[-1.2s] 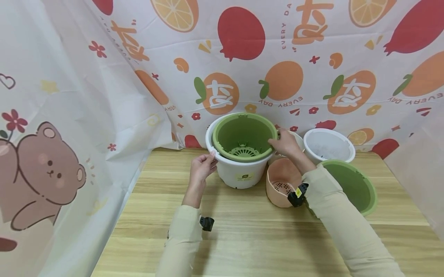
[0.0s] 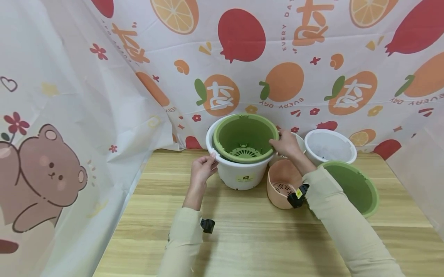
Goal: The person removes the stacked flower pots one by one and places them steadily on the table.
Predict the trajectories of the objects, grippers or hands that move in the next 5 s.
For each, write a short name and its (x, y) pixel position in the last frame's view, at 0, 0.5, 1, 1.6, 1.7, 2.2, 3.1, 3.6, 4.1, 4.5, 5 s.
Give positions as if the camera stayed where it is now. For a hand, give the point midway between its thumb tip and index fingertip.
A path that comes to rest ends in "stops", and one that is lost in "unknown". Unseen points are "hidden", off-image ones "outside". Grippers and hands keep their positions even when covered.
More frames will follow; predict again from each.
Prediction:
large green plastic flower pot: (245, 140) (246, 140) (246, 139) (247, 137) (247, 136) (248, 133) (251, 126) (256, 121) (261, 115) (267, 112) (282, 112)
right hand: (261, 139) (262, 139) (263, 136) (264, 133) (265, 133) (268, 129) (275, 120) (282, 115) (289, 110) (296, 105) (312, 103)

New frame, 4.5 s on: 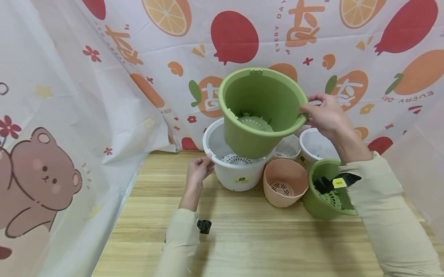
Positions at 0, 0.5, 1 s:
large green plastic flower pot: (262, 112) (276, 112) (297, 113)
right hand: (290, 104) (305, 103) (326, 105)

